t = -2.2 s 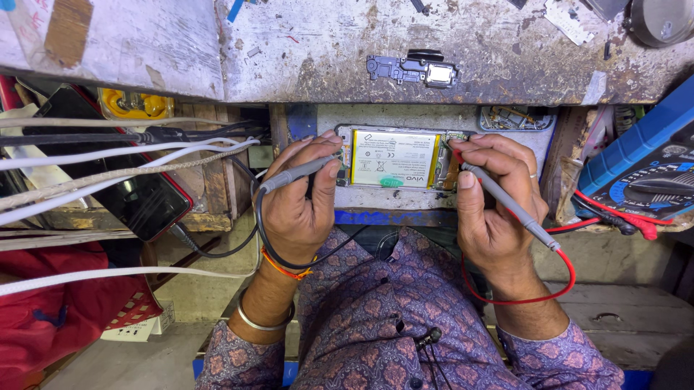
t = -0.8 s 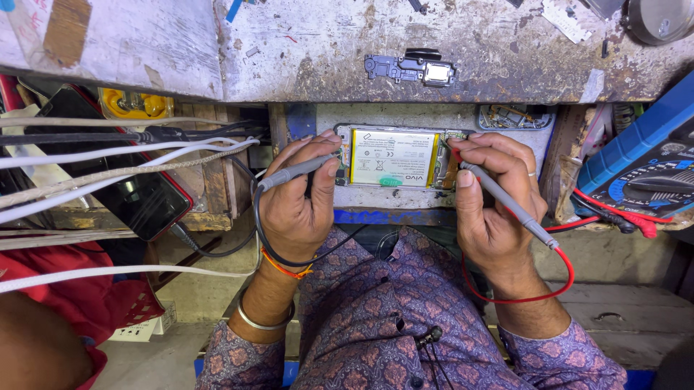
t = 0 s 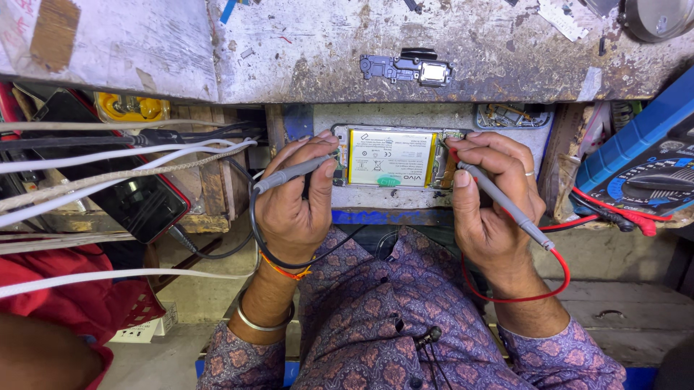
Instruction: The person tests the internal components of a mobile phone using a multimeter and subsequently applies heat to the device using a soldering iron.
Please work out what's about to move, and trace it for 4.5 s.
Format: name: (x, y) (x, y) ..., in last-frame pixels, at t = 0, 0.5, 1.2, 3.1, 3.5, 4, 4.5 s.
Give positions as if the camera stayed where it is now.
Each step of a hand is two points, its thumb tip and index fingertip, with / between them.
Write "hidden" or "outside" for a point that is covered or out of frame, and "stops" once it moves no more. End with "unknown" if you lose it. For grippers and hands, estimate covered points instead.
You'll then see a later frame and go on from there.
grey test probe with red lead: (499, 197) (542, 214) (521, 235) hidden (508, 229) stops
right hand: (458, 165)/(464, 153) (497, 181)/(513, 171) (484, 194)/(494, 183) unknown

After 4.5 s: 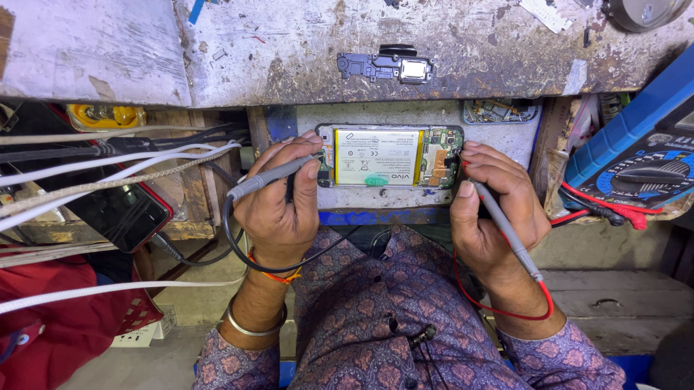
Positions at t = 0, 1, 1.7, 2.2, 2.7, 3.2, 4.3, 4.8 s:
grey test probe with red lead: (501, 222) (500, 219) (500, 219) (498, 219) (497, 219) (498, 218) (519, 243) (516, 242)
right hand: (466, 176)/(478, 168) (467, 174)/(476, 164) (466, 173)/(476, 165) (463, 175)/(474, 164) (462, 174)/(475, 164) (463, 173)/(475, 163) (473, 198)/(479, 191) (472, 196)/(479, 190)

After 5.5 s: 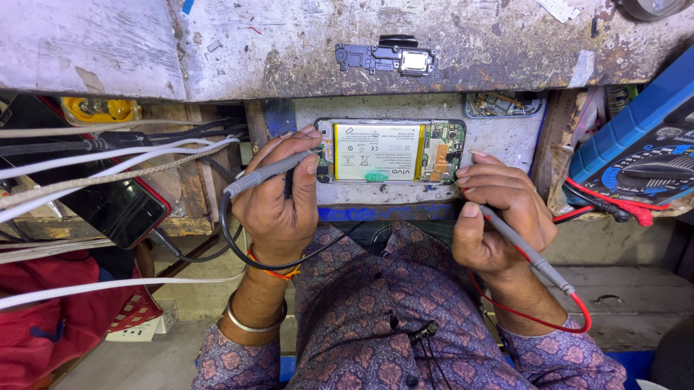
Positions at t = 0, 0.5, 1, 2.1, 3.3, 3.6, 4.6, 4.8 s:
grey test probe with red lead: (518, 242) (517, 245) (514, 244) (512, 241) (497, 195) stops
right hand: (473, 195)/(476, 190) (471, 195)/(474, 190) (470, 193)/(472, 189) (467, 195)/(472, 192) (450, 155)/(459, 146) stops

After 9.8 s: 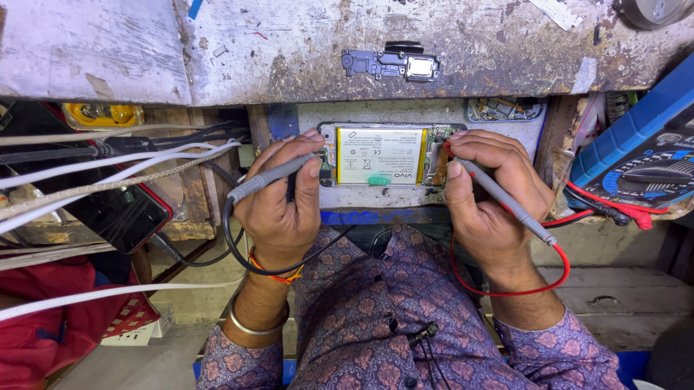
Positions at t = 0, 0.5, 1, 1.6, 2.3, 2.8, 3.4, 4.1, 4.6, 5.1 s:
grey test probe with red lead: (500, 195) (499, 194) (502, 196) (501, 196) (512, 216) (508, 212) (506, 209) (507, 210) (508, 210) (545, 282)

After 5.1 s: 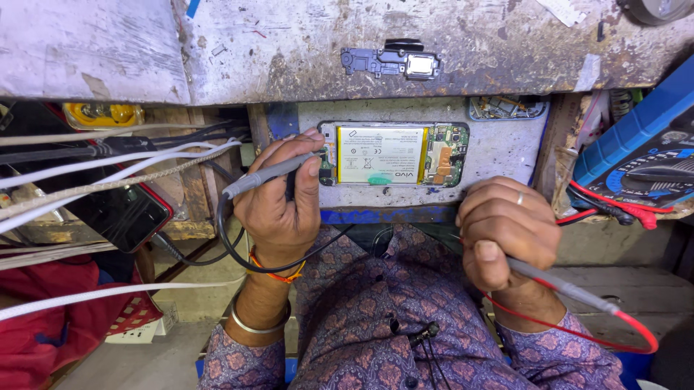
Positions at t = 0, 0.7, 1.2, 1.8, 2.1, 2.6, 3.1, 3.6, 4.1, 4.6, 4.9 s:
grey test probe with red lead: (545, 280) (540, 297) (641, 359) outside outside outside outside outside hidden hidden hidden
grey test probe with black lead: (271, 171) (273, 184) (445, 287) (398, 196) (397, 194) (453, 231) (446, 221) (473, 232) hidden hidden hidden
blue digital multimeter: (650, 148) (650, 148) (650, 148) (673, 90) outside outside outside outside stops
left hand: (312, 151)/(308, 139) (311, 160)/(314, 142) (440, 288)/(440, 275) (393, 213)/(388, 202) (396, 204)/(392, 194) (439, 231)/(439, 220) (437, 225)/(436, 213) (463, 237)/(461, 225) (519, 269)/(546, 215) (484, 225)/(489, 217) (491, 221)/(495, 214)
right hand: (488, 230)/(475, 227) (499, 266)/(472, 250) (628, 314)/(608, 289) outside outside outside outside outside (498, 173)/(489, 162) (495, 162)/(499, 150) (497, 165)/(507, 148)

